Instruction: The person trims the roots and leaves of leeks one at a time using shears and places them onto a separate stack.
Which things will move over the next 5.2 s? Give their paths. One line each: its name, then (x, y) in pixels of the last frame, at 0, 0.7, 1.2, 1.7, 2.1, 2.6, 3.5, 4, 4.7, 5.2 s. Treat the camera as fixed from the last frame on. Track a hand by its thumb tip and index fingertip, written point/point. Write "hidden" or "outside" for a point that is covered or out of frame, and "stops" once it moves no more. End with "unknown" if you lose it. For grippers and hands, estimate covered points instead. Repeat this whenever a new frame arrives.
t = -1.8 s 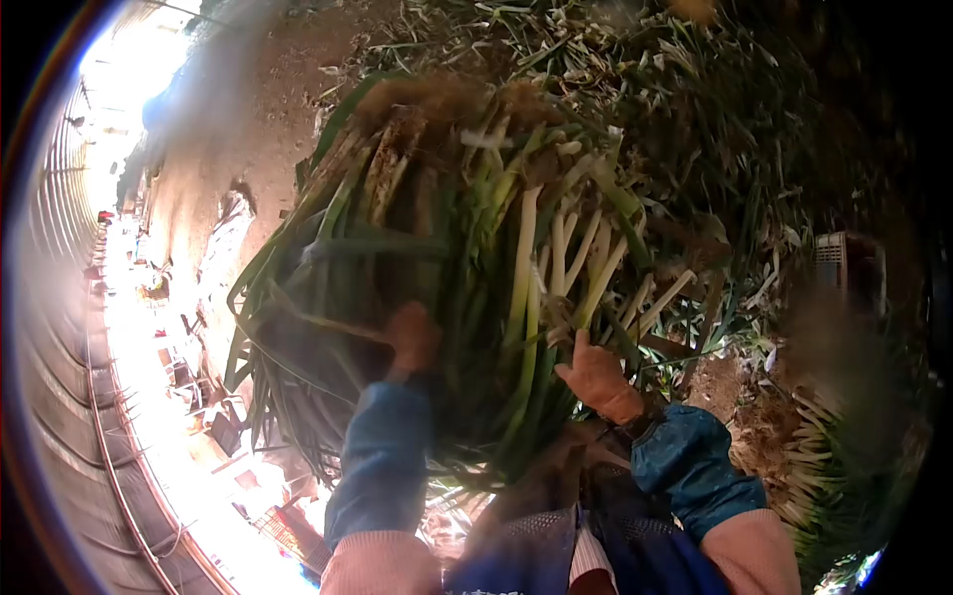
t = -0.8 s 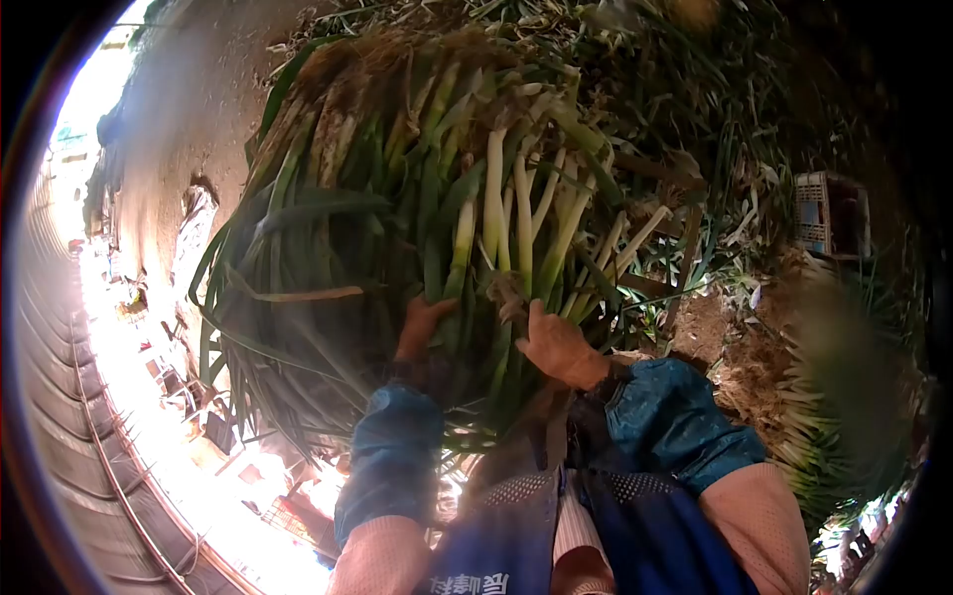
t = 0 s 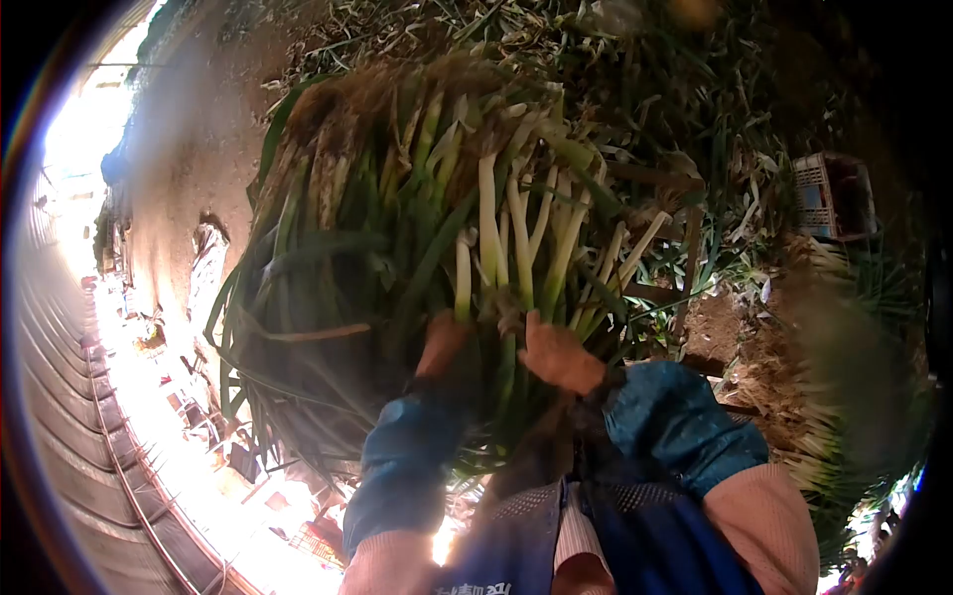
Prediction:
metal shears: (506, 305) (503, 347) (507, 323) (536, 261) (520, 232) (548, 253) (481, 275) (501, 263) (546, 267) (533, 215)
leek: (463, 315) (467, 368) (462, 331) (506, 309) (509, 315) (494, 280) (494, 270) hidden hidden hidden
leek: hidden hidden hidden hidden hidden hidden (430, 241) (459, 265) (502, 242) (504, 261)
left hand: (473, 326)/(465, 320) (478, 378)/(478, 368) (476, 342)/(476, 338) (515, 325)/(506, 318) (519, 330)/(513, 321) (512, 300)/(501, 295) (430, 277)/(428, 281) (464, 304)/(462, 307) (491, 285)/(474, 276) (501, 295)/(482, 282)
right hand: (522, 354)/(535, 313) (527, 386)/(540, 353) (527, 370)/(545, 334) (547, 304)/(564, 272) (540, 270)/(550, 256) (561, 289)/(577, 271) (506, 330)/(519, 282) (517, 307)/(531, 267) (555, 311)/(571, 279) (534, 254)/(555, 224)

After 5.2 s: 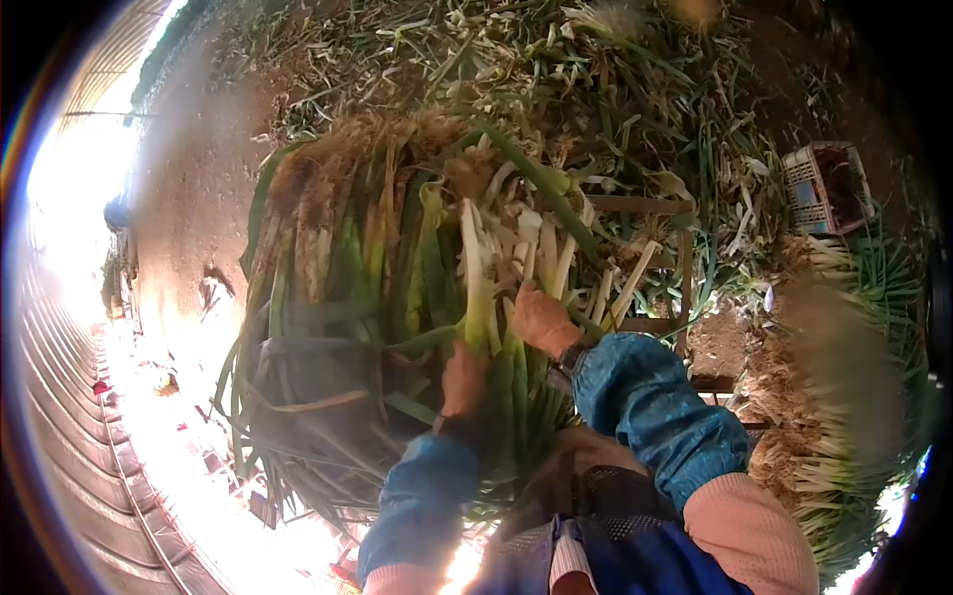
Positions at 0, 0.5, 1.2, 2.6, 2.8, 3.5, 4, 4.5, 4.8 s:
metal shears: (509, 277) (530, 326) (533, 358) (499, 354) (471, 378) (445, 404) (480, 398) (508, 388) (488, 398)
leek: (475, 339) (488, 385) (503, 364) (481, 397) stops
thin leek: hidden hidden hidden (365, 338) (394, 367) (422, 419) (416, 412) (431, 335) (457, 382)
left hand: (486, 358)/(467, 346) (500, 403)/(483, 393) (511, 424)/(509, 404) (377, 358)/(361, 348) (413, 399)/(397, 386) (462, 464)/(445, 447) (415, 404)/(399, 412) (446, 342)/(438, 340) (469, 381)/(464, 372)
right hand: (514, 316)/(533, 282) (536, 364)/(554, 341) (546, 403)/(557, 360) (512, 393)/(523, 361) (497, 422)/(504, 381) (480, 433)/(481, 401) (496, 429)/(508, 389) (517, 428)/(533, 395) (508, 437)/(521, 403)

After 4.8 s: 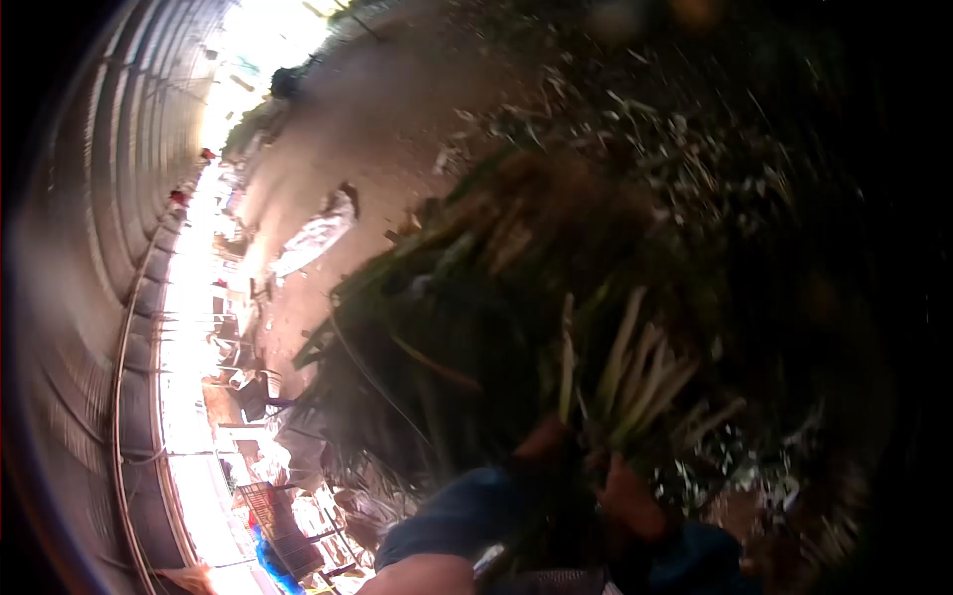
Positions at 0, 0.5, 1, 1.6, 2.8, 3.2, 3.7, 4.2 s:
metal shears: (594, 440) (582, 412) (622, 380) (626, 409) (618, 431) (619, 396) (633, 357) (635, 356)
thin leek: (564, 416) (559, 431) (577, 429) (599, 418) hidden hidden hidden hidden
leek: hidden hidden hidden (561, 332) (593, 388) (599, 377) (598, 389) (598, 389)
left hand: (572, 422)/(568, 413) (570, 443)/(573, 427) (578, 446)/(580, 431) (565, 348)/(560, 336) (591, 408)/(586, 391) (603, 387)/(589, 381) (598, 399)/(588, 393) (601, 402)/(588, 396)
right hand: (591, 479)/(615, 458) (590, 442)/(601, 423) (614, 416)/(627, 397) (620, 437)/(642, 419) (611, 467)/(639, 442) (617, 438)/(637, 418) (626, 394)/(651, 375) (636, 391)/(649, 382)

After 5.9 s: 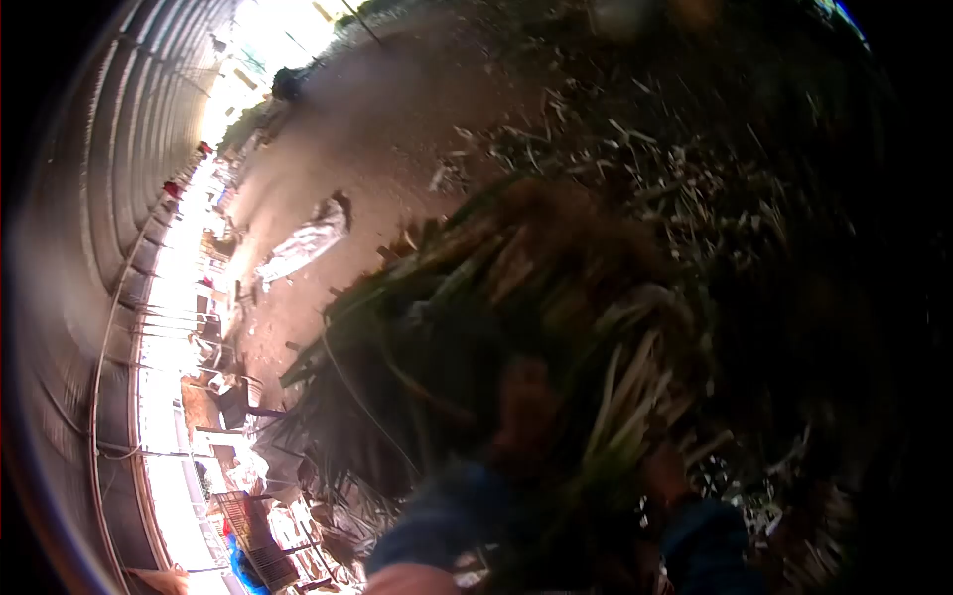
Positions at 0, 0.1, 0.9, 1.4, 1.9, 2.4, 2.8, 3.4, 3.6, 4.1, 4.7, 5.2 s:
metal shears: (655, 431) (659, 431) (577, 468) (569, 485) (607, 470) (602, 424) (594, 412) (630, 437) (637, 451) (595, 449) (567, 466) (548, 480)
leek: hidden hidden (564, 434) (577, 434) (605, 407) (598, 438) (584, 466) (622, 440) (649, 443) stops
leek: hidden hidden hidden hidden hidden hidden hidden hidden (465, 314) (484, 393) (521, 411) (531, 424)
left hand: (542, 384)/(532, 363) (500, 342)/(475, 313) (538, 454)/(532, 442) (550, 460)/(539, 443) (570, 412)/(560, 399) (547, 448)/(533, 434) (535, 481)/(522, 468) (583, 452)/(572, 439) (492, 341)/(468, 320) (470, 413)/(467, 408) (516, 410)/(508, 404) (528, 427)/(509, 422)
right hand: (639, 458)/(653, 441) (647, 466)/(662, 449) (577, 514)/(602, 491) (574, 525)/(597, 505) (597, 506)/(619, 497) (592, 468)/(620, 443) (585, 454)/(611, 429) (621, 472)/(642, 459) (628, 484)/(652, 468) (586, 497)/(613, 472) (564, 511)/(592, 481) (546, 525)/(576, 497)

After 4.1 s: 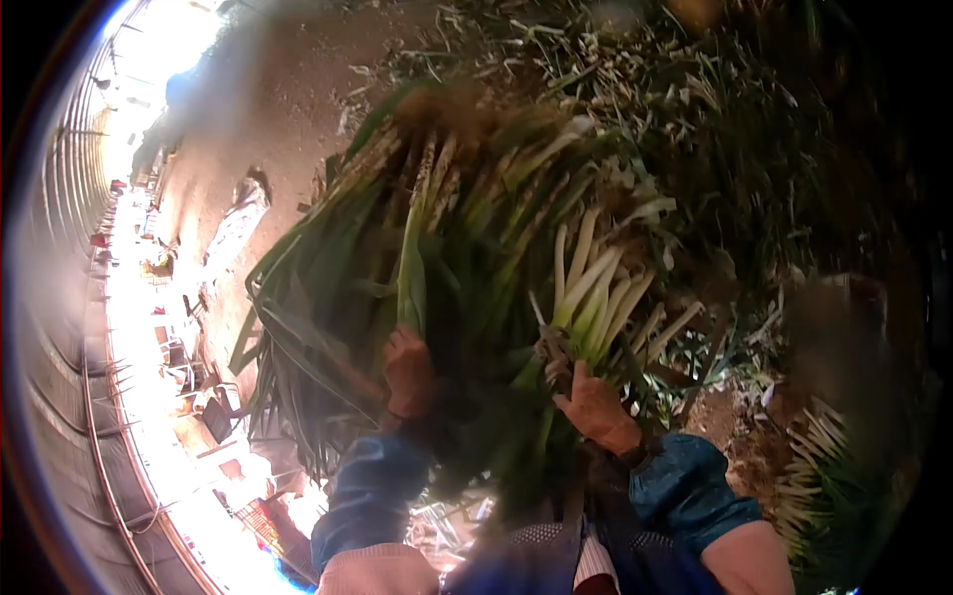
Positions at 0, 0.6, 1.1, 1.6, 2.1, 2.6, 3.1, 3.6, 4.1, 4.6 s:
metal shears: (552, 345) (528, 370) (510, 390) (509, 331) (505, 294) (585, 319) (586, 331) (528, 377) (545, 391) (535, 381)
leek: (410, 312) (455, 320) (471, 333) (469, 367) (474, 388) (543, 354) (536, 358) stops
leek: hidden (418, 277) (418, 277) (418, 277) (418, 277) (418, 277) (422, 255) (502, 348) (506, 353) (512, 350)
left hand: (410, 339)/(406, 334) (456, 322)/(446, 318) (477, 338)/(456, 337) (477, 382)/(461, 381) (481, 402)/(471, 397) (535, 379)/(524, 365) (422, 277)/(405, 265) (478, 338)/(480, 332) (489, 350)/(490, 332) (477, 336)/(464, 313)
right hand: (557, 400)/(579, 366) (538, 419)/(560, 380) (522, 440)/(546, 402) (521, 385)/(539, 361) (512, 339)/(533, 315) (583, 364)/(607, 340) (586, 378)/(610, 346) (544, 433)/(569, 390) (554, 440)/(577, 399) (547, 429)/(566, 407)

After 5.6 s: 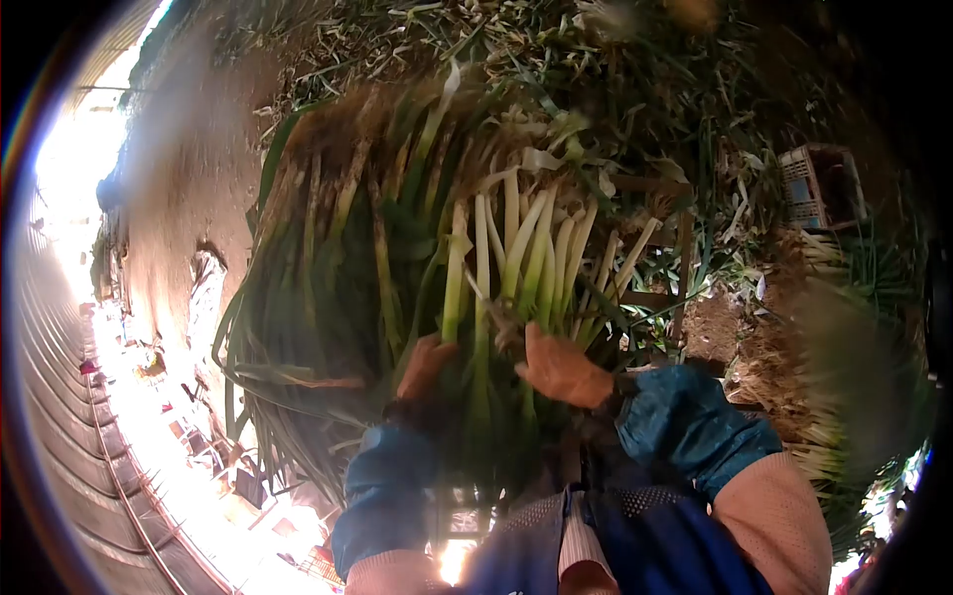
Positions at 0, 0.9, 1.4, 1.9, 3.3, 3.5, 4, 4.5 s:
metal shears: (502, 324) (517, 263) (539, 294) (446, 390) (449, 313) (441, 290) (521, 311) (526, 308)
leek: (450, 335) (490, 319) (510, 330) (530, 337) hidden hidden hidden hidden
leek: (392, 320) (392, 320) (392, 320) (392, 320) (446, 351) (447, 356) (509, 306) (464, 282)
left hand: (462, 368)/(457, 352) (499, 332)/(486, 337) (503, 353)/(480, 341) (525, 431)/(521, 420) (459, 361)/(451, 355) (457, 364)/(450, 356) (520, 337)/(507, 335) (324, 305)/(313, 302)
right hand: (519, 366)/(535, 319) (525, 306)/(542, 272) (562, 323)/(576, 300) (491, 398)/(491, 375) (479, 338)/(486, 319) (471, 319)/(477, 302) (545, 346)/(559, 315) (543, 353)/(557, 321)

